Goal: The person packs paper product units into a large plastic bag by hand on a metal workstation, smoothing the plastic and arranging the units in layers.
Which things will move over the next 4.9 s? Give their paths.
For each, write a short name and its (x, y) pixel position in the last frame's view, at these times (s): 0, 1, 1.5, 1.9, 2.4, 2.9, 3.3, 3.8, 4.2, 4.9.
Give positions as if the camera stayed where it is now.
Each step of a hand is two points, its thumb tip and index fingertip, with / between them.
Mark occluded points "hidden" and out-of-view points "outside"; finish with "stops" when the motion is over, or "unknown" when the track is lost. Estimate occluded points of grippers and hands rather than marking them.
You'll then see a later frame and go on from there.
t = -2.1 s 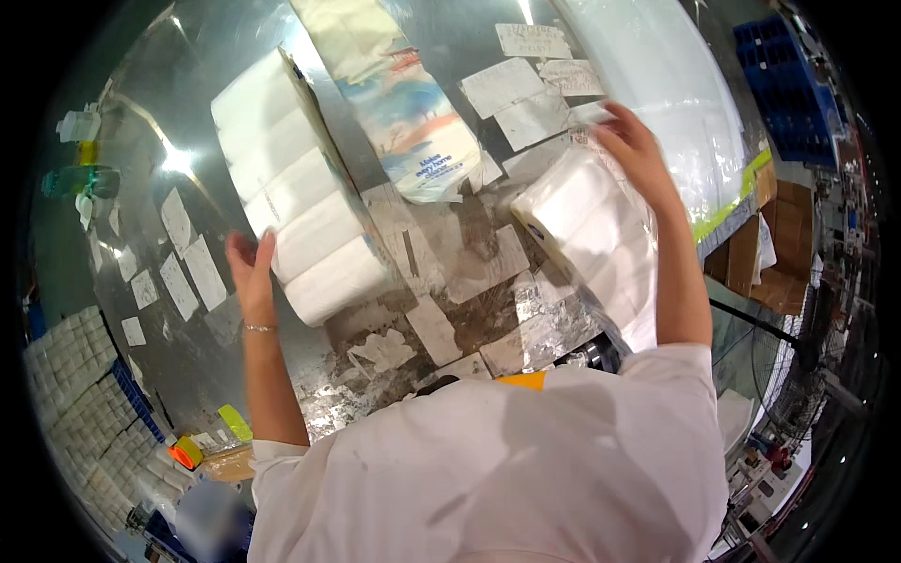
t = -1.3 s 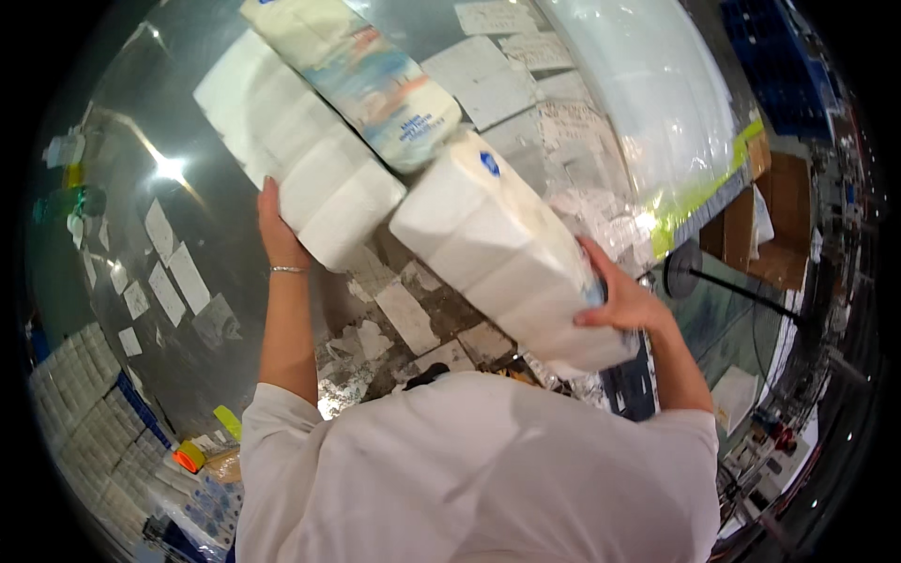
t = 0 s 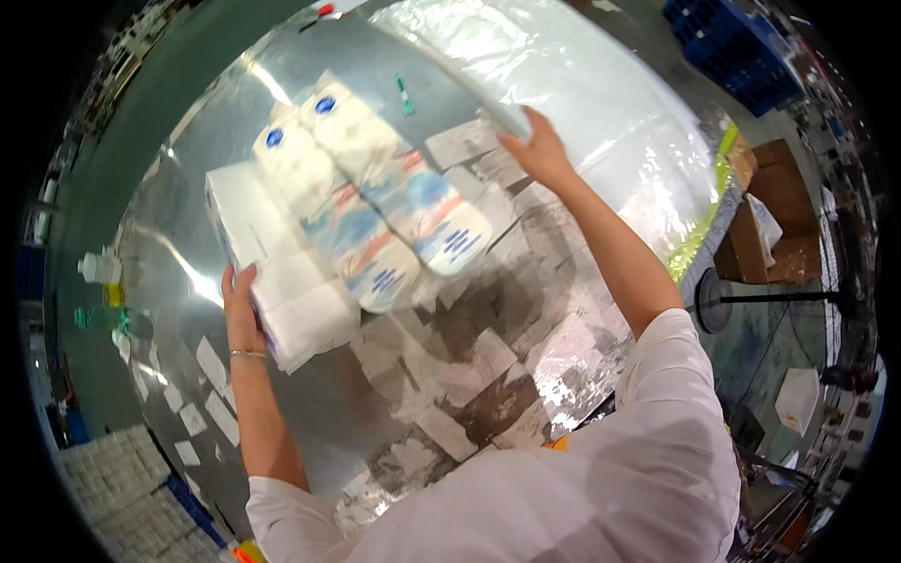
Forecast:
wrapped paper roll pack: (279, 267) (285, 235) (289, 220) stops
large clear plastic bag: (591, 134) (371, 224) (307, 390) (274, 390) (297, 427) (255, 407) (255, 407) (255, 407) (258, 382) (283, 473)
wrapped paper roll pack: hidden (608, 363) (608, 363) (608, 363) (608, 363) (587, 337) (550, 351) (556, 396) (455, 439) (308, 532)
left hand: (262, 268)/(252, 262) (168, 450)/(165, 405) (237, 449)/(214, 438) (356, 475)/(324, 457) (286, 503)/(271, 496) (285, 539)/(262, 513) (489, 412)/(476, 378) (396, 502)/(377, 460) (265, 475)/(252, 465) outside/(367, 544)
right hand: (506, 139)/(531, 112) outside/(322, 550) (368, 472)/(383, 429) (325, 454)/(317, 423) (309, 457)/(303, 452) (629, 315)/(658, 288) (587, 347)/(586, 324) (605, 391)/(589, 376) (529, 433)/(512, 396) (332, 492)/(323, 464)

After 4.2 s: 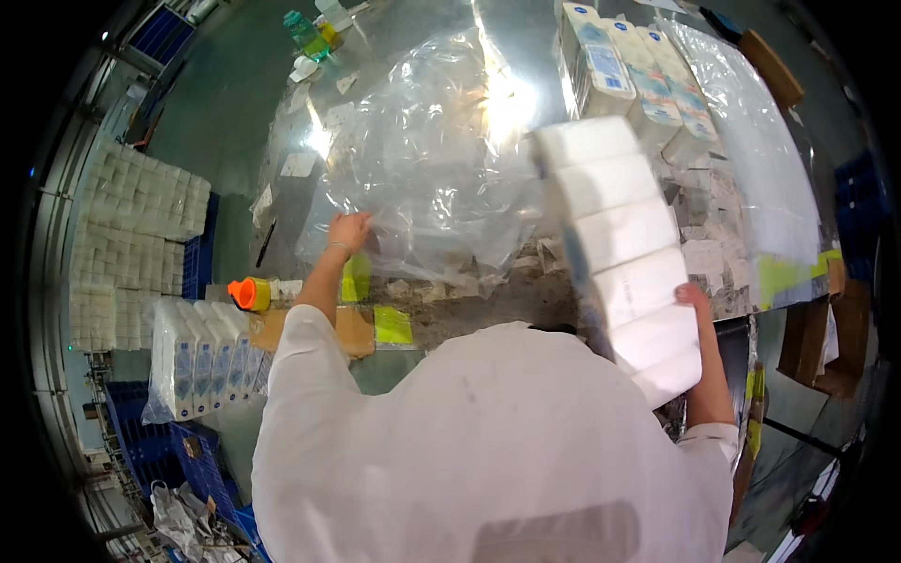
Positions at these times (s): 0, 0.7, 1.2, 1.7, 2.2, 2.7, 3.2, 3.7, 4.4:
wrapped paper roll pack: (597, 63) (597, 63) (597, 63) (597, 63) (597, 63) (589, 80) (618, 171) (638, 180) (662, 186)
large clear plastic bag: (429, 162) (465, 182) (446, 167) (437, 98) (460, 136) (421, 156) stops
wrapped paper roll pack: (619, 260) (517, 187) (469, 95) (479, 62) (462, 72) stops
left hand: (370, 225)/(363, 211) (567, 269)/(569, 231) (541, 288)/(566, 253) (473, 260)/(494, 232) (429, 269)/(436, 257) (440, 254)/(438, 231) (514, 200)/(535, 179) (523, 104)/(577, 112) (642, 115)/(598, 84)
right hand: (671, 291)/(661, 269) (562, 180)/(545, 177) (446, 121)/(448, 82) (426, 102)/(425, 67) (616, 119)/(625, 116) (585, 117)/(621, 101) (663, 270)/(635, 240) (660, 254)/(617, 224) (725, 256)/(691, 225)

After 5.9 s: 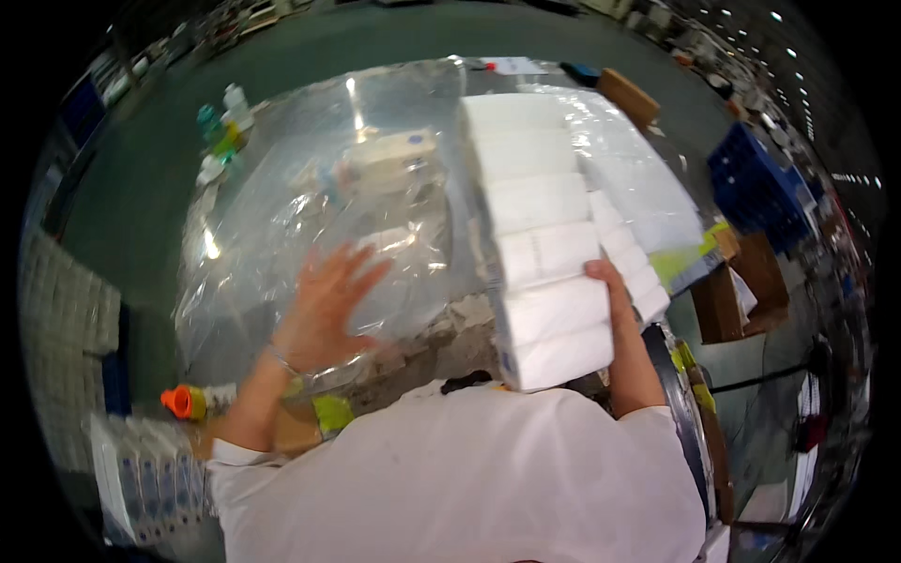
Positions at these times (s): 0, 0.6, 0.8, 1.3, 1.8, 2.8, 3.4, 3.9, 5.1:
wrapped paper roll pack: (538, 239) (356, 343) (395, 297) (367, 201) (372, 196) stops
large clear plastic bag: (331, 225) (340, 199) (339, 230) (375, 225) (368, 228) (368, 228) (368, 228) (358, 209) (348, 200)
wrapped paper roll pack: (631, 260) (631, 260) (631, 260) (631, 260) (618, 243) (623, 279) (593, 297) (409, 360) (341, 131)
left hand: (366, 340)/(376, 261) (254, 159)/(252, 185) (291, 272)/(284, 255) (380, 338)/(394, 311) (466, 322)/(471, 305) (582, 255)/(580, 265) (429, 335)/(450, 257) (275, 213)/(280, 225) (362, 359)/(363, 349)
right hand: (587, 271)/(573, 231) (396, 285)/(374, 289) (426, 273)/(402, 279) (381, 247)/(386, 229) (645, 282)/(657, 284) (641, 275)/(607, 273) (634, 302)/(608, 294) (469, 296)/(451, 310) (299, 163)/(292, 136)

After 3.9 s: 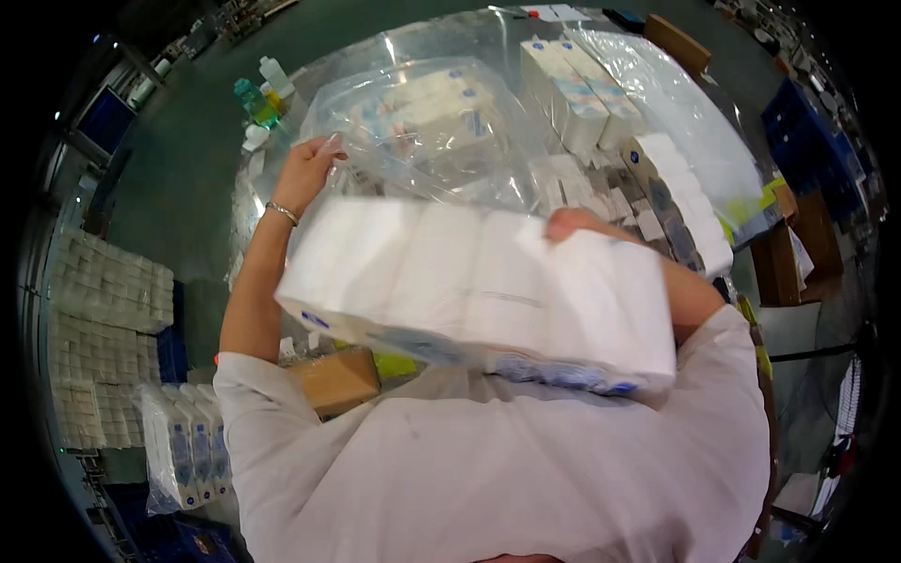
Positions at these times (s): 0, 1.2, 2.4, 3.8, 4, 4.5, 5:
large clear plastic bag: (422, 148) (412, 134) (475, 170) (424, 168) (425, 179) (418, 157) (441, 180)
wrapped paper roll pack: (479, 293) (394, 72) (387, 70) stops
wrapped paper roll pack: (679, 204) (679, 204) (639, 210) (499, 273) (494, 203) (410, 94) (414, 96)
wrapped paper roll pack: hidden hidden (752, 405) (752, 405) (752, 405) (752, 405) (722, 263)
left hand: (335, 152)/(340, 165) (429, 290)/(431, 280) (616, 195)/(621, 213) (392, 241)/(388, 241) (398, 256)/(393, 250) (420, 253)/(417, 251) (426, 299)/(421, 288)
right hand: (541, 230)/(522, 246) (356, 109)/(347, 84) (658, 222)/(651, 231) (539, 246)/(514, 251) (517, 184)/(505, 181) (413, 148)/(414, 130) (740, 282)/(744, 279)

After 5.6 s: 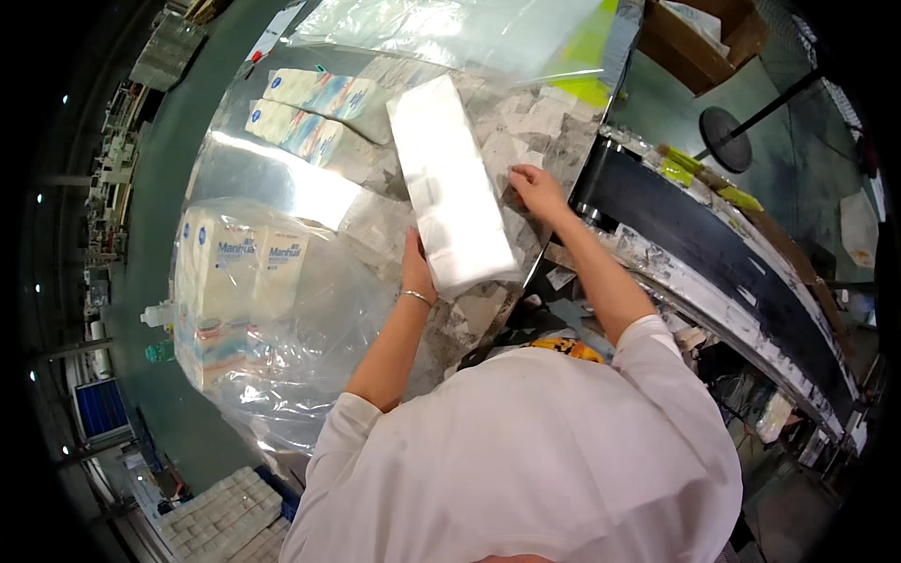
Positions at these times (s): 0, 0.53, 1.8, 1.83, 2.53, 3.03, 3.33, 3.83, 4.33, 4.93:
wrapped paper roll pack: (303, 137) (303, 137) (303, 137) (303, 137) (299, 136) (367, 192) (447, 274) (404, 382) (346, 438) (262, 359)
large clear plastic bag: (282, 324) (282, 324) (269, 357) (267, 351) (278, 309) (280, 329) (286, 327) (284, 358) (275, 389) (270, 388)
wrapped paper roll pack: (450, 183) (491, 263) (305, 351) (300, 343) (288, 324) stops
left hand: (417, 227)/(436, 224) (461, 355)/(457, 319) (329, 460)/(329, 460) (329, 458)/(328, 458) (346, 422)/(346, 421) (349, 424)/(349, 422) (330, 435)/(332, 431) (297, 433)/(304, 432) (290, 484)/(289, 485) (319, 473)/(317, 474)
right hand: (509, 179)/(511, 174) (564, 214)/(552, 213) (311, 350)/(317, 331) (301, 347)/(308, 328) (301, 151)/(311, 114) (393, 208)/(400, 149) (507, 262)/(495, 232) (515, 340)/(478, 300) (373, 377)/(381, 364) (330, 376)/(324, 371)

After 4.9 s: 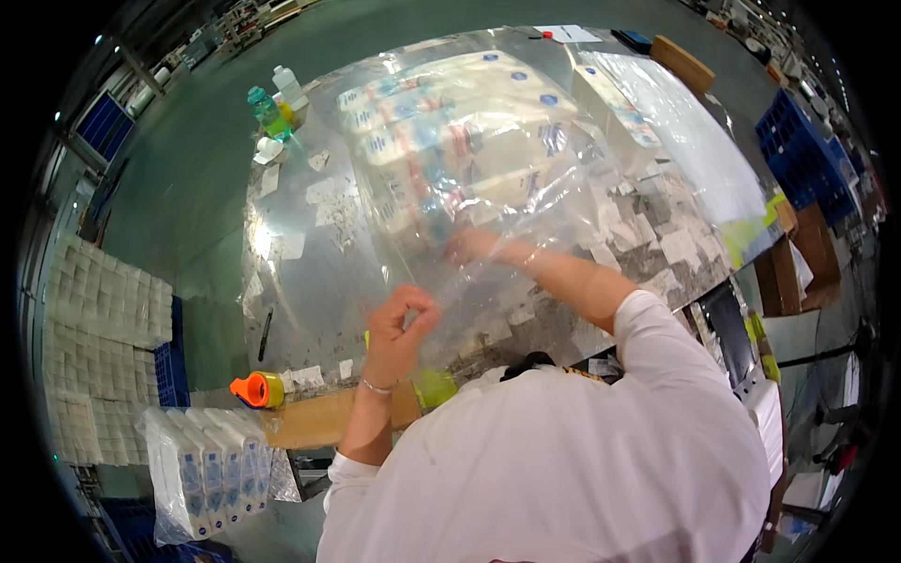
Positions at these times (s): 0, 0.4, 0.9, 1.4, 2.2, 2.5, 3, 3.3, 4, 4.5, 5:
wrapped paper roll pack: (472, 183) (485, 142) (475, 139) stops
wrapped paper roll pack: (617, 120) (617, 120) (617, 120) (615, 136) (694, 184) (665, 185) (676, 265) (575, 319) (531, 247) (493, 211) (493, 211)
large clear plastic bag: (465, 204) (469, 197) (468, 176) (459, 187) (459, 187) (459, 187) (459, 187) (456, 198) (471, 190) (488, 182) (496, 183)
wrapped paper roll pack: (764, 429) (764, 429) (764, 429) (764, 429) (764, 429) (764, 429) (764, 429) (764, 429) (764, 429) (702, 228) (674, 223)
left hand: (434, 315)/(432, 314) (416, 329)/(410, 329) (493, 310)/(484, 293) (580, 281)/(580, 267) (661, 241)/(631, 202) (630, 215)/(622, 208) (518, 296)/(507, 229) (415, 297)/(414, 279) (395, 302)/(393, 308) (542, 306)/(535, 307) (623, 233)/(630, 245)
right hand: (453, 265)/(444, 257) (470, 218)/(472, 208) (651, 164)/(662, 158) (618, 142)/(621, 155) (723, 251)/(695, 233) (705, 284)/(696, 219) (728, 307)/(720, 277) (627, 305)/(595, 305) (544, 236)/(553, 229) (731, 255)/(741, 261) (667, 252)/(665, 256)

